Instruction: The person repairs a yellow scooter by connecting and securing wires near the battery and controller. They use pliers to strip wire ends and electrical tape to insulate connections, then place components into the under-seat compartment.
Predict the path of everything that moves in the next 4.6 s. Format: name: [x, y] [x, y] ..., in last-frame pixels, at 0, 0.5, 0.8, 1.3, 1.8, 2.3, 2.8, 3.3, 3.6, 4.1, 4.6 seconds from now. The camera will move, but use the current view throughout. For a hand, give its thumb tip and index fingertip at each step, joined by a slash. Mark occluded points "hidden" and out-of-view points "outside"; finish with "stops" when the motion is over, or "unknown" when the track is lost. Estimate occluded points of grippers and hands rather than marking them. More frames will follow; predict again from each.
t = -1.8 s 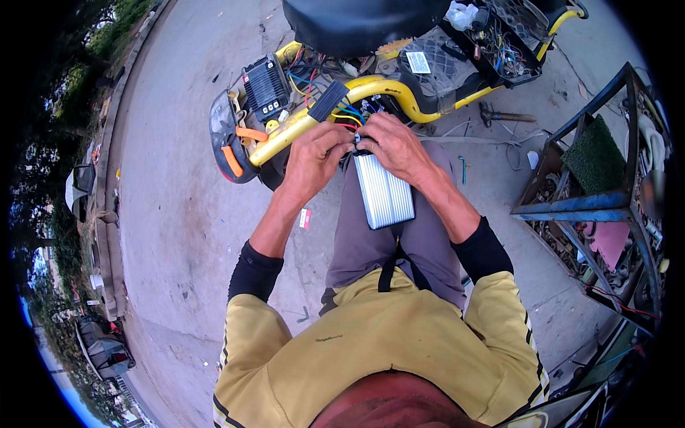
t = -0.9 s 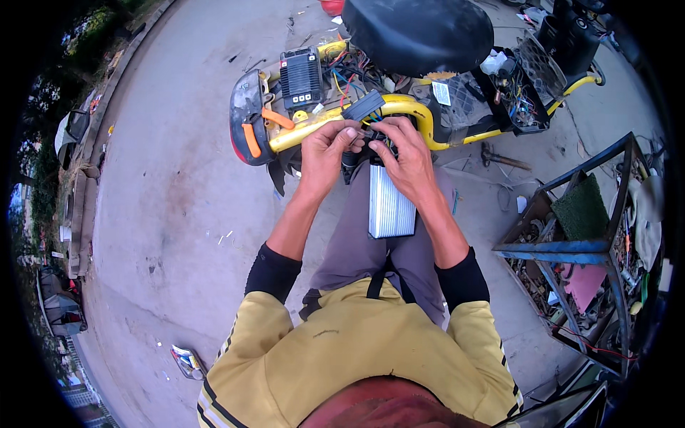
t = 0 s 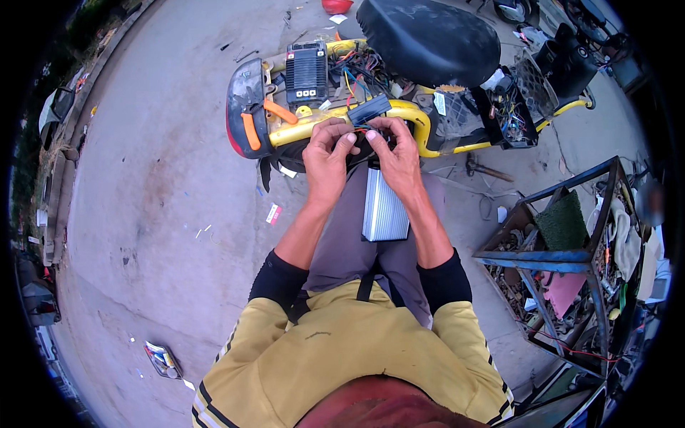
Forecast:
white plug connector with thin wires: [325, 105] [325, 105] [325, 105] [341, 111] [343, 118] [361, 125] [357, 131] [356, 134] [351, 137] [337, 151] [332, 151]
controller wire bundle with connectors: [362, 133] [375, 144] [371, 138] [374, 138] [363, 135] [374, 138] [366, 138] [362, 146] [361, 147] [359, 149] [356, 151]
left hand: [354, 135]/[353, 130] [364, 138]/[364, 133] [345, 136]/[340, 127] [340, 112]/[342, 98] [342, 122]/[341, 108] [355, 124]/[353, 104] [351, 129]/[352, 127] [353, 128]/[355, 133] [349, 133]/[350, 134] [338, 149]/[335, 140] [333, 149]/[332, 142]
right hand: [370, 134]/[373, 125] [383, 122]/[379, 120] [377, 123]/[378, 121] [377, 129]/[380, 124] [373, 133]/[373, 126] [375, 129]/[374, 123] [373, 145]/[374, 129] [374, 153]/[372, 138] [375, 155]/[374, 140] stops

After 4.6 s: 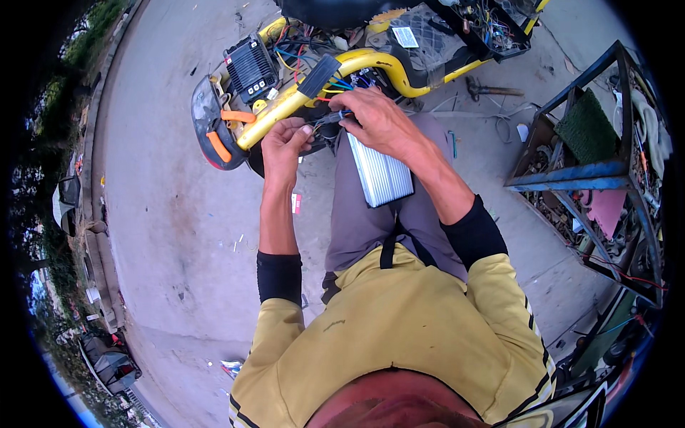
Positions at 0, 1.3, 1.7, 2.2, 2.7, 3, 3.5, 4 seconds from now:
white plug connector with thin wires: [308, 129] hidden hidden hidden [283, 97] [284, 107] [281, 114] [275, 116]
controller wire bundle with connectors: [332, 119] [329, 125] [336, 123] [339, 122] [358, 109] stops
left hand: [307, 127]/[304, 121] [306, 145]/[300, 137] [299, 133]/[291, 119] [269, 122]/[261, 118] [281, 97]/[281, 92] [284, 107]/[279, 102] [287, 116]/[275, 111] [284, 116]/[272, 109]
right hand: [343, 123]/[335, 104] [350, 121]/[338, 108] [356, 119]/[343, 106] [358, 123]/[348, 108] [419, 89]/[419, 77] [465, 78]/[470, 68] [483, 52]/[490, 48] [460, 54]/[468, 49]

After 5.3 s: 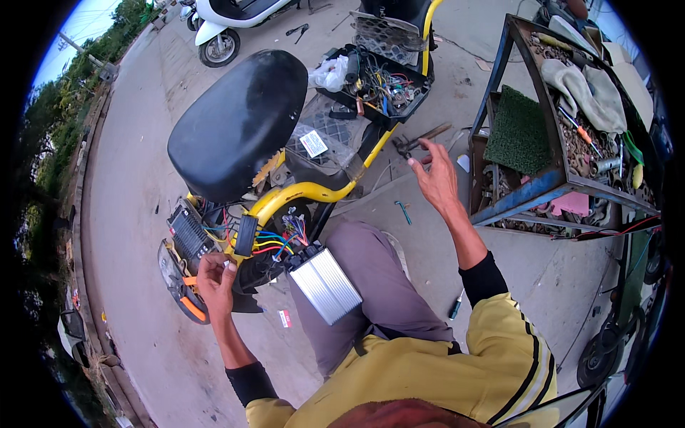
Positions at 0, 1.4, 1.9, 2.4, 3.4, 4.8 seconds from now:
crumpled white plastic bag: [330, 74] [353, 69] [347, 65] [331, 70] [331, 65] [353, 69]
right hand: [411, 161]/[419, 140] [327, 87]/[334, 76] [363, 59]/[362, 58] [357, 86]/[344, 72] [363, 81]/[353, 66] [353, 91]/[342, 75]

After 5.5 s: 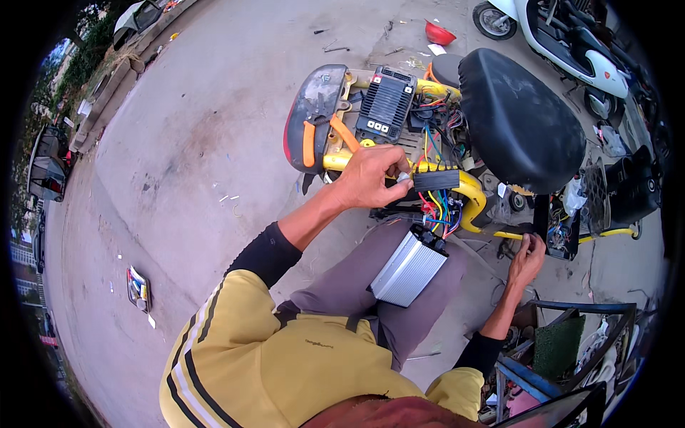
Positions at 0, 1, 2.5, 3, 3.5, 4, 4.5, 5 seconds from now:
orange-handled wire stripping pliers: [322, 121] [329, 116] [437, 206] [434, 200] [430, 198] [431, 200] [434, 202] [430, 196]
white plug connector with thin wires: [404, 178] [400, 155] [412, 174] [407, 173] [403, 172] [407, 172] [407, 172] [401, 168]
left hand: [407, 183]/[401, 171] [316, 128]/[308, 117] [410, 182]/[414, 168] [403, 177]/[415, 168] [405, 183]/[403, 164] [410, 180]/[407, 165] [406, 177]/[406, 165] [402, 174]/[402, 160]
right hand: [527, 236]/[531, 235] [438, 294]/[461, 273] [452, 232]/[459, 214] [455, 222]/[459, 206] [450, 219]/[455, 205] [449, 222]/[455, 213] [449, 223]/[455, 212] [441, 216]/[448, 207]

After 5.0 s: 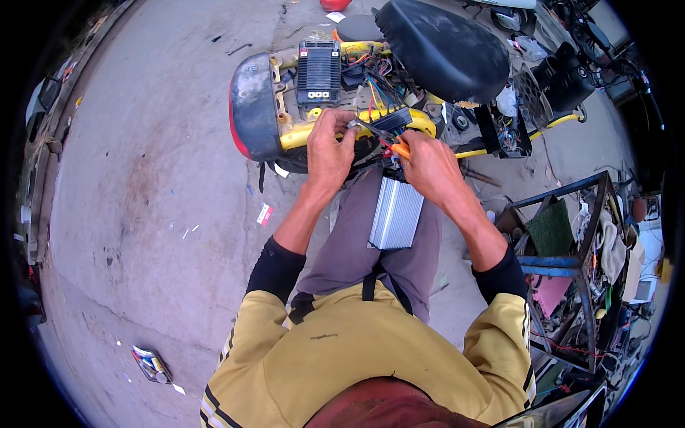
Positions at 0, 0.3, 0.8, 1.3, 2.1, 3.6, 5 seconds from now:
left hand: [354, 130]/[350, 117] [362, 131]/[352, 118] [368, 134]/[357, 124] [369, 137]/[360, 123] [363, 137]/[360, 117] [365, 136]/[361, 119] [361, 126]/[359, 113]
right hand: [404, 153]/[406, 144] [407, 151]/[408, 140] [399, 141]/[407, 131] [415, 148]/[416, 134] [415, 140]/[414, 129] [418, 140]/[413, 130] [396, 155]/[407, 157]

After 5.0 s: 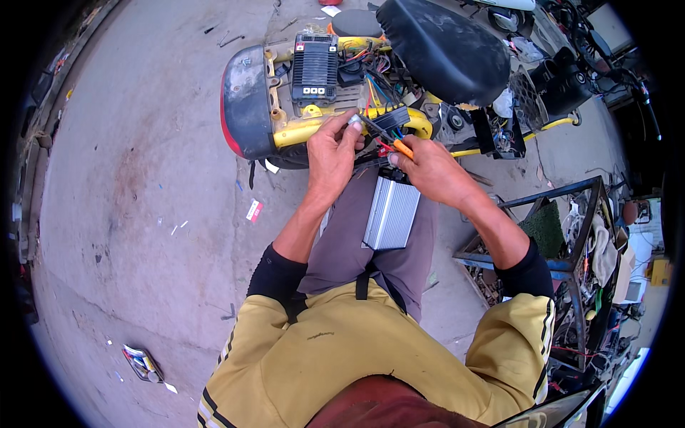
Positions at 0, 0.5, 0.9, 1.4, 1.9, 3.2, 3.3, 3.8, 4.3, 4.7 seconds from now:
orange-handled wire stripping pliers: [391, 141] [388, 144] [390, 150] [404, 142] [410, 141] [435, 136] [423, 120] [411, 87] [390, 103] [394, 119]
white plug connector with thin wires: [354, 122] [354, 121] [357, 121] [374, 122] [374, 113] [371, 121] [372, 120] [372, 111] [361, 117] [352, 113]
left hand: [357, 124]/[355, 110] [353, 122]/[357, 111] [355, 121]/[360, 112] [355, 125]/[355, 115] [372, 108]/[380, 104] [366, 111]/[369, 107] [366, 110]/[370, 106] [367, 108]/[368, 107] [365, 101]/[369, 101] [360, 97]/[363, 97]
right hand: [392, 155]/[403, 157] [388, 160]/[396, 164] [386, 166]/[393, 173] [396, 153]/[396, 166] [409, 149]/[401, 165] [409, 148]/[410, 140] [397, 132]/[407, 118] [390, 100]/[396, 91] [375, 121]/[386, 105] [408, 140]/[412, 109]

